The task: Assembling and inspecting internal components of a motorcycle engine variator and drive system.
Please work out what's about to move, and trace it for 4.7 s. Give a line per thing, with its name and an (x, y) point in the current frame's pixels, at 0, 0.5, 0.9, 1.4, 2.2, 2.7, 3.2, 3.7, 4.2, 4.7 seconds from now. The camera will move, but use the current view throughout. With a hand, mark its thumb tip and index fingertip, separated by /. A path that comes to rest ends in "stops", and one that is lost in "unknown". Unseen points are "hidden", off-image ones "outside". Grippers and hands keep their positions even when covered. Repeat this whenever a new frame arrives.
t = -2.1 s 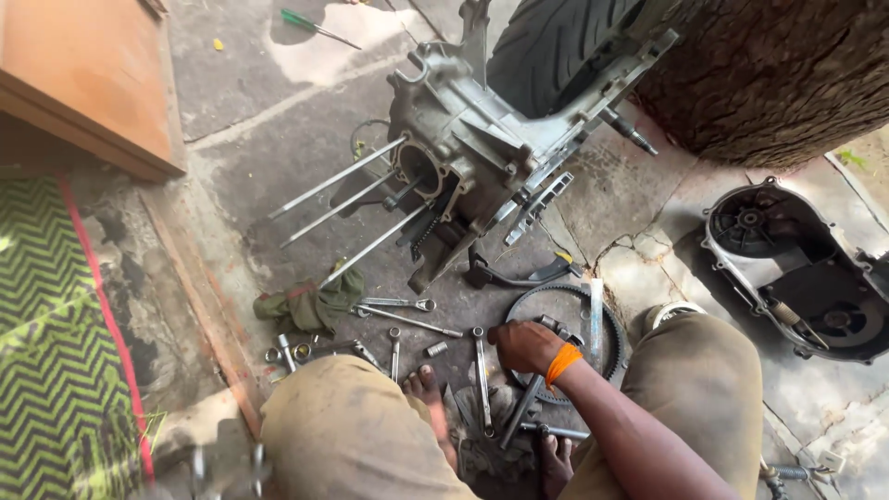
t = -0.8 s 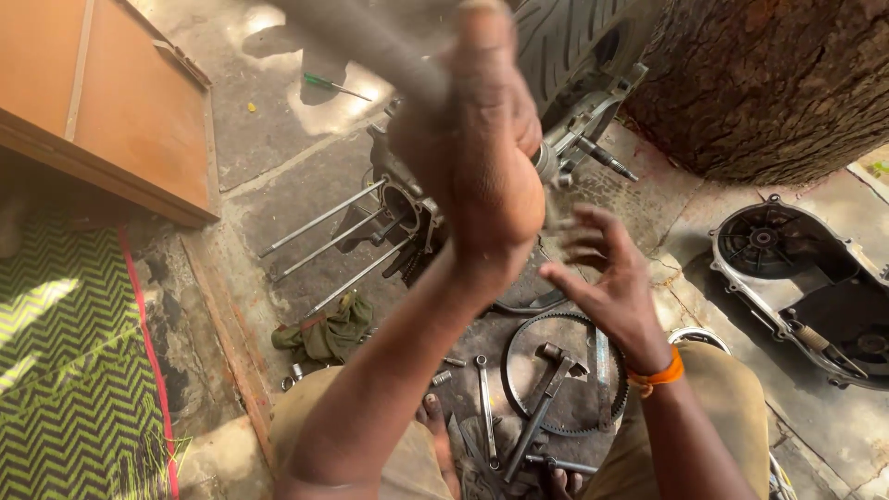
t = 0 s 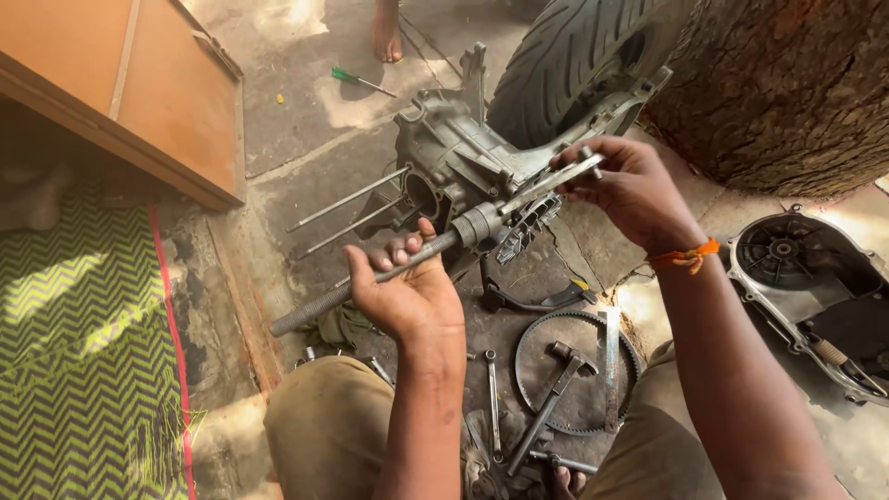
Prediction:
long metal Y-shaped pulley holder tool: (451, 239) (461, 239) (470, 245) (488, 255) (486, 259) (491, 261) (488, 261) (487, 252) (493, 246) (500, 253)
left hand: (339, 248)/(382, 269) (365, 249)/(413, 257) (387, 258)/(433, 263) (389, 360)/(410, 323) (444, 244)/(412, 203) (444, 233)/(415, 215) (434, 227)/(413, 212) (429, 227)/(410, 216) (417, 277)/(391, 274) (430, 255)/(416, 263)
right hand: (579, 166)/(568, 153) (576, 180)/(567, 151) (578, 216)/(587, 202) (471, 283)/(432, 280) (481, 281)/(443, 303) (485, 280)/(449, 304) (479, 279)/(443, 301) (473, 276)/(444, 299) (468, 260)/(434, 270) (479, 266)/(445, 279)

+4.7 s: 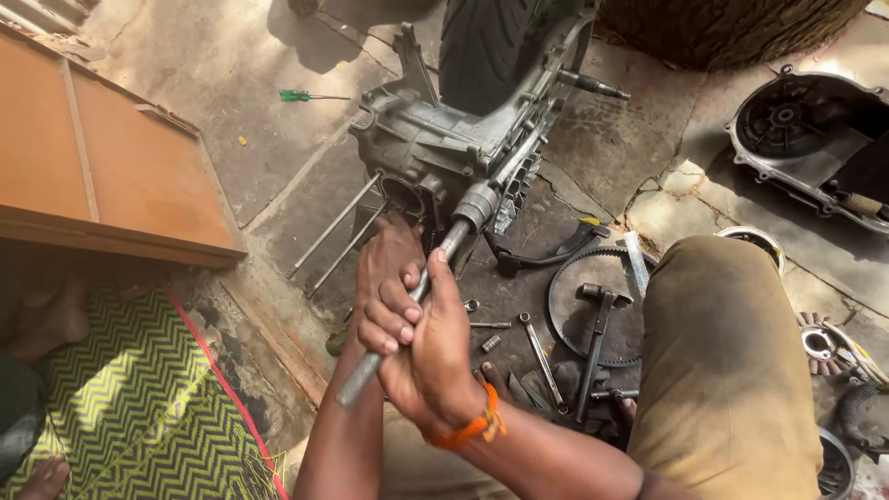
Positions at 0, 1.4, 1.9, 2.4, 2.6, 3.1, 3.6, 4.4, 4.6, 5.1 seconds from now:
long metal Y-shaped pulley holder tool: (458, 233) (543, 243) (569, 71) (647, 61) (667, 22) (639, 29) (583, 46) (559, 150) (518, 124) (499, 127)
left hand: (418, 246)/(408, 259) (420, 225)/(400, 223) (429, 232)/(406, 225) (424, 234)/(402, 232) (421, 234)/(401, 233) (419, 236)/(398, 230) (419, 243)/(397, 229) (417, 242)/(401, 234) stops
right hand: (445, 253)/(415, 279) (566, 265)/(534, 238) (553, 83)/(568, 102) outside outside outside outside (615, 69)/(648, 115) (545, 22)/(584, 77) (505, 38)/(556, 92)

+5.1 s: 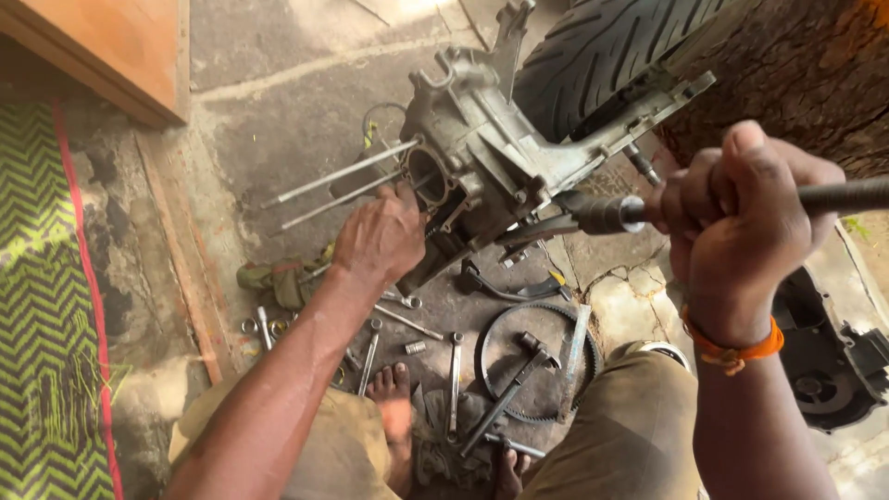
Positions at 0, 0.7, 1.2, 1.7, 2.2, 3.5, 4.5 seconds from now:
long metal Y-shaped pulley holder tool: (646, 212) (621, 219) (628, 217) (632, 234) (623, 240) (750, 276) (466, 380)
left hand: (411, 216)/(395, 197) (398, 216)/(400, 189) (402, 220)/(404, 189) (407, 219)/(408, 191) (407, 224)/(403, 204) (395, 230)/(392, 200) (428, 211)/(406, 205)
right hand: (745, 138)/(737, 226) (767, 174)/(746, 229) (775, 167)/(757, 231) (754, 211)/(746, 262) (756, 193)/(749, 253) (845, 324)/(823, 325) (530, 290)/(602, 259)

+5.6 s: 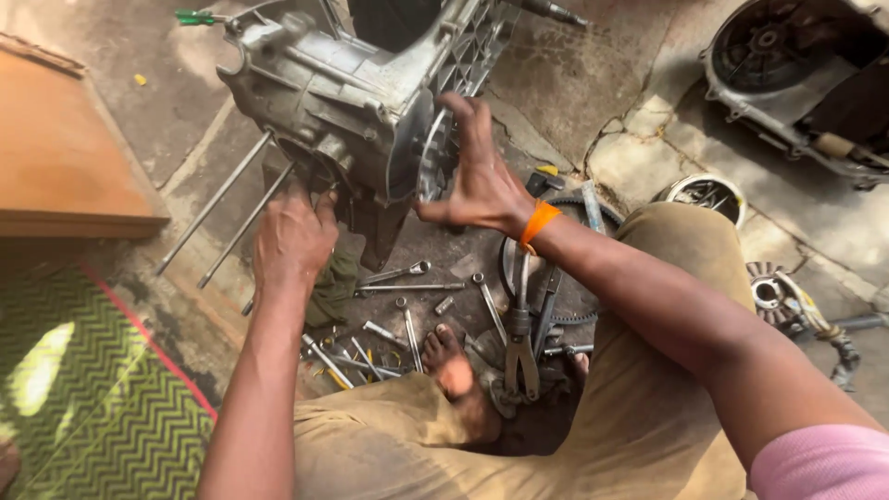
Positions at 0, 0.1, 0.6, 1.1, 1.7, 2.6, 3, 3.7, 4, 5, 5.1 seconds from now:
finned metal variator pulley plate: (438, 153) (437, 151) (430, 151) (428, 151) (433, 153) (426, 132) (425, 137) (430, 134) (424, 137) stops
left hand: (329, 192)/(307, 193) (329, 190)/(310, 188) (325, 188)/(307, 178) (326, 189)/(310, 182) (329, 191)/(306, 188) (429, 154)/(424, 158) (433, 166)/(426, 162) (455, 145)/(417, 96) (457, 178)/(429, 122) (463, 178)/(429, 109) (465, 178)/(428, 111)
right hand: (428, 206)/(443, 95) (425, 203)/(442, 91) (416, 207)/(435, 89) (404, 199)/(430, 90) (410, 209)/(433, 100) (463, 85)/(446, 90) (458, 73)/(454, 97) (453, 83)/(442, 92) (450, 85)/(438, 89) (438, 97)/(434, 87) (437, 94)/(433, 92)

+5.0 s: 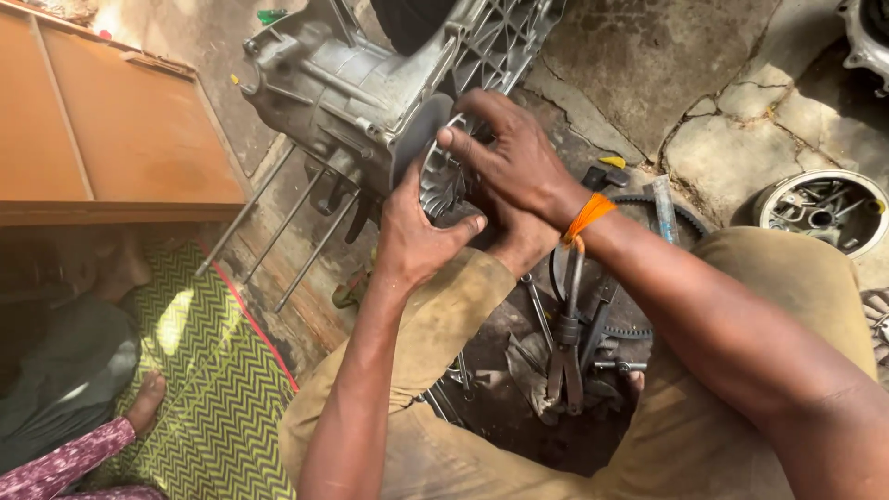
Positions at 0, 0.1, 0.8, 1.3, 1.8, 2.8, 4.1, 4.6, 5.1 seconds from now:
left hand: (480, 216)/(446, 140) (483, 214)/(445, 141) (483, 212)/(447, 149) (433, 208)/(427, 191) (423, 206)/(413, 186) (443, 210)/(425, 184) (453, 209)/(421, 182) (454, 206)/(429, 183) (460, 210)/(435, 194)
right hand: (443, 136)/(454, 112) (443, 133)/(454, 116) (440, 147)/(448, 123) (494, 82)/(484, 111) (474, 115)/(477, 135) (477, 111)/(476, 123) (475, 107)/(468, 130) (482, 108)/(473, 128) (487, 102)/(474, 125)

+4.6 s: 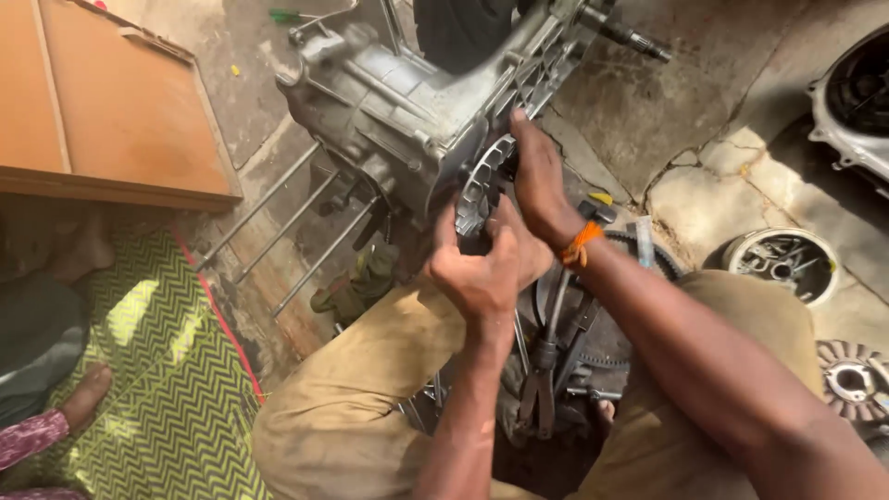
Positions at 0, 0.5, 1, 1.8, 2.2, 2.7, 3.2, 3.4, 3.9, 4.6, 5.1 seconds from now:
finned metal variator pulley plate: (485, 185) (489, 182) (533, 192) (645, 351) (458, 424) (408, 326) (636, 440) (703, 474) (398, 472) (389, 496) (284, 376)
grey cloth rag: (515, 403) (515, 403) (515, 403) (515, 403) (515, 403) (515, 403) (527, 409) (536, 406) (485, 465) outside (555, 419)
left hand: (493, 206)/(469, 180) (493, 212)/(470, 193) (541, 253)/(527, 237) outside/(551, 483) (431, 460)/(449, 430) (395, 372)/(394, 341) (502, 372)/(502, 359) (503, 381)/(497, 364) outside/(378, 477) outside/(372, 499) (265, 383)/(259, 341)
right hand: (522, 118)/(502, 137) (525, 114)/(504, 134) (534, 119)/(512, 148) (690, 258)/(648, 299) (441, 318)/(418, 379) (500, 363)/(496, 348) (520, 390)/(512, 354) (529, 392)/(530, 373) (490, 434)/(481, 407) outside (560, 353)/(566, 330)

